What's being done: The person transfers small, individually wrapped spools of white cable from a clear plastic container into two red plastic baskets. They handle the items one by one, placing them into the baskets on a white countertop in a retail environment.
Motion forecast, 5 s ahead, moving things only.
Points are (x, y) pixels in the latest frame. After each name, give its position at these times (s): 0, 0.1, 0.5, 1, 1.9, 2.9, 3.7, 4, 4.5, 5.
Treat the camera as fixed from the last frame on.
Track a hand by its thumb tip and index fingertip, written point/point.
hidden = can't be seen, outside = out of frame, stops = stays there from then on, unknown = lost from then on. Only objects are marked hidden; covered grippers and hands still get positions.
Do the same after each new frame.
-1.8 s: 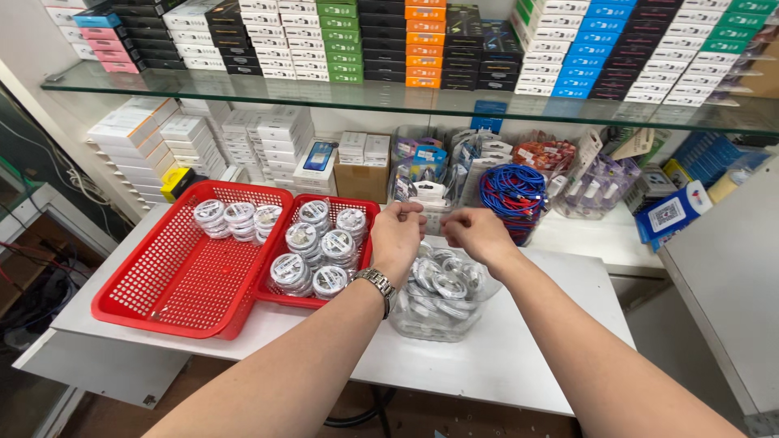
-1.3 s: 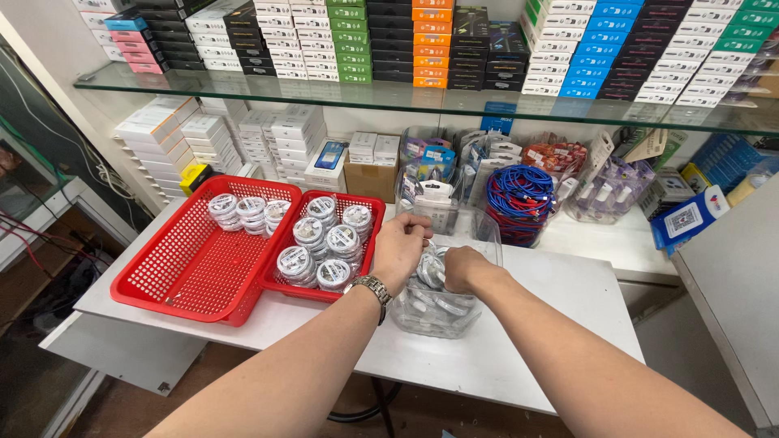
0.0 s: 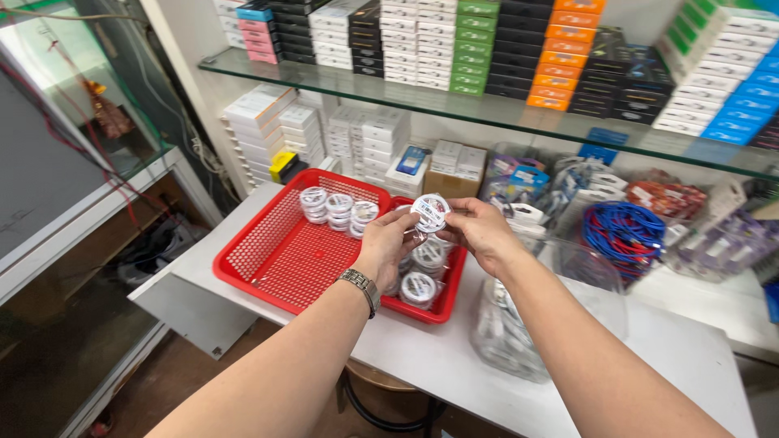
wrapped white cable spool: (430, 213) (406, 213) (320, 229) (310, 236) (306, 230) stops
wrapped white cable spool: hidden hidden hidden hidden hidden hidden hidden (592, 283) (603, 253) (556, 233)
left hand: (415, 216)/(418, 213) (391, 217)/(391, 211) (305, 229)/(297, 227) (296, 231)/(297, 233) (291, 220)/(285, 219) (492, 215)/(496, 208) (590, 322)/(563, 318) (590, 293)/(580, 271) (576, 242)/(582, 251) (543, 242)/(544, 242)
right hand: (448, 214)/(443, 204) (420, 213)/(417, 204) (329, 225)/(324, 218) (309, 233)/(313, 227) (305, 224)/(309, 222) (516, 220)/(499, 218) (669, 296)/(642, 285) (660, 295)/(646, 280) (628, 265)/(617, 254) (583, 237)/(567, 237)

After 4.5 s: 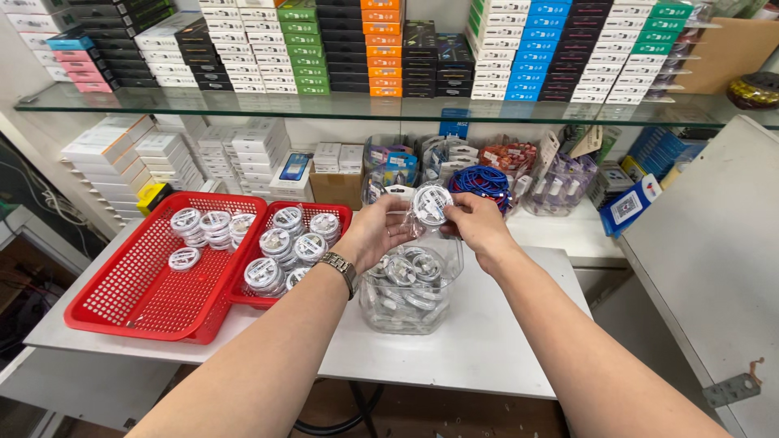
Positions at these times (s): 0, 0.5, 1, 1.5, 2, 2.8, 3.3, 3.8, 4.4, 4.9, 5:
wrapped white cable spool: (432, 204) (392, 196) (296, 192) (192, 233) (177, 249) stops
left hand: (399, 198)/(412, 206) (373, 204)/(378, 206) (271, 194)/(269, 193) (171, 243)/(168, 240) (169, 258)/(175, 255) (175, 208)/(177, 203) (310, 190)/(318, 186) (367, 222)/(378, 222) (359, 230)/(370, 228) (375, 214)/(381, 215) (374, 210)/(380, 213)
right hand: (445, 208)/(440, 202) (407, 194)/(399, 197) (302, 190)/(304, 185) (197, 229)/(197, 223) (178, 253)/(178, 244) (193, 213)/(195, 210) (335, 192)/(326, 194) (384, 272)/(387, 275) (395, 288)/(402, 285) (406, 204)/(399, 208) (407, 201)/(399, 203)

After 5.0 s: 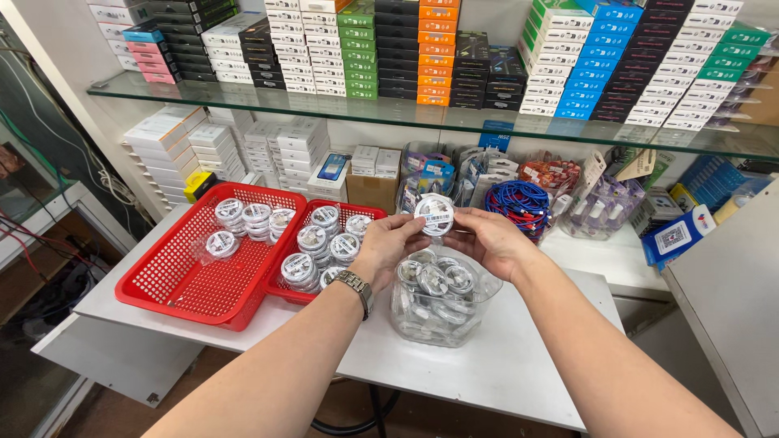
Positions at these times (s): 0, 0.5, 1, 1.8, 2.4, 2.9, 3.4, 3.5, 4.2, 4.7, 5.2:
wrapped white cable spool: (435, 215) (368, 198) (253, 194) (213, 220) (220, 238) stops
wrapped white cable spool: hidden hidden hidden hidden hidden hidden hidden hidden hidden (429, 228) (384, 212)
left hand: (421, 219)/(425, 222) (346, 199)/(354, 201) (216, 200)/(227, 198) (179, 226)/(188, 225) (201, 240)/(210, 239) (205, 218)/(214, 216) (312, 186)/(324, 183) (346, 187)/(357, 185) (399, 223)/(409, 222) (405, 219)/(401, 213) (370, 212)/(373, 211)
right hand: (456, 213)/(447, 215) (380, 188)/(378, 191) (255, 186)/(254, 186) (208, 209)/(209, 204) (217, 235)/(210, 223) (214, 222)/(219, 217) (320, 184)/(321, 186) (357, 183)/(354, 185) (420, 290)/(433, 274) (439, 229)/(434, 221) (393, 209)/(390, 202)

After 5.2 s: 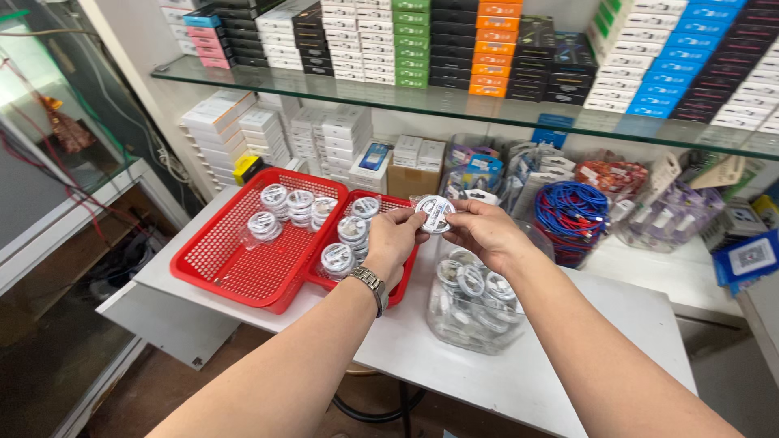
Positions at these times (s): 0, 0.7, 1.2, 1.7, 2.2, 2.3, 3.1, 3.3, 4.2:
wrapped white cable spool: (433, 214) (309, 211) (284, 227) (258, 218) stops
left hand: (422, 216)/(424, 214) (291, 211)/(290, 209) (264, 224)/(264, 224) (234, 214)/(237, 214) (253, 191)/(256, 187) (270, 181)/(274, 178) (437, 199)/(439, 197) (488, 249)/(490, 243) (497, 282)/(496, 279)
right hand: (447, 215)/(444, 206) (315, 208)/(319, 199) (281, 225)/(285, 222) (255, 216)/(260, 207) (268, 190)/(267, 188) (283, 178)/(281, 178) (458, 206)/(448, 204) (503, 231)/(493, 223) (532, 250)/(527, 236)

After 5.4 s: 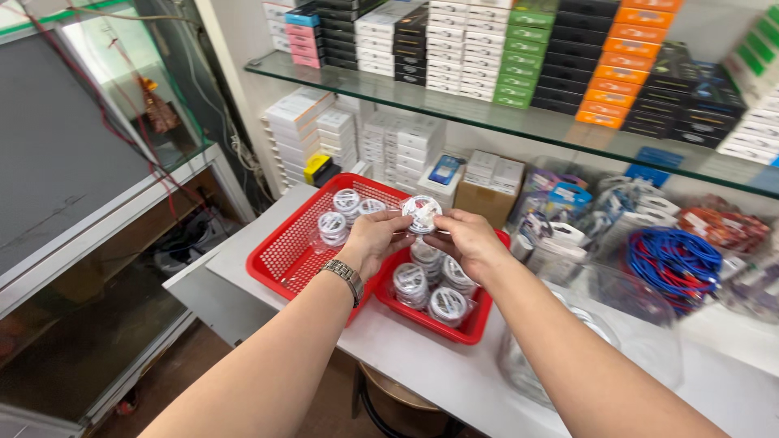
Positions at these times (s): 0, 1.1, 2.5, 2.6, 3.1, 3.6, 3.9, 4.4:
wrapped white cable spool: (421, 213) (326, 217) stops
wrapped white cable spool: hidden hidden hidden hidden hidden (596, 257) (598, 247) (529, 229)
left hand: (409, 218)/(411, 217) (327, 223)/(331, 225) (570, 258)/(577, 257) (571, 267)/(579, 267) (559, 264)/(569, 266) (599, 251)/(587, 263) (610, 260)/(602, 267) (522, 229)/(517, 222)
right hand: (437, 218)/(429, 214) (335, 218)/(340, 211) (570, 291)/(565, 298) (558, 314)/(558, 313) (547, 348)/(552, 312) (601, 282)/(622, 254) (601, 284)/(604, 250) (555, 237)/(550, 214)

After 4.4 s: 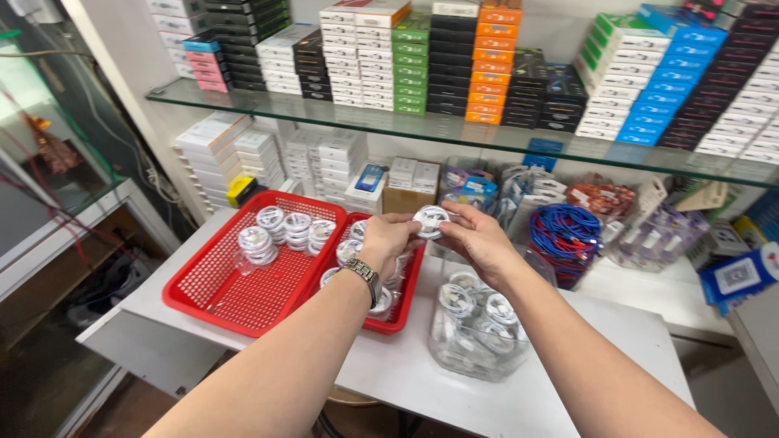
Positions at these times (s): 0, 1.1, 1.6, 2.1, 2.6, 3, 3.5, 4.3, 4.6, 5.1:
wrapped white cable spool: (431, 221) (284, 259) stops
wrapped white cable spool: hidden hidden hidden hidden hidden hidden hidden (458, 294) (498, 258) (440, 234)
left hand: (421, 222)/(419, 217) (264, 258)/(261, 264) (267, 259)/(268, 261) (309, 212)/(314, 210) (433, 223)/(438, 223) (462, 245)/(467, 244) (446, 244)/(455, 244) (451, 250)/(458, 250) (490, 265)/(485, 258) (429, 232)/(425, 231)
right hand: (442, 224)/(441, 205) (283, 251)/(285, 258) (281, 259)/(283, 266) (322, 209)/(317, 210) (450, 219)/(437, 222) (484, 276)/(482, 281) (454, 304)/(450, 300) (452, 291)/(448, 281) (504, 258)/(503, 249) (457, 235)/(454, 232)

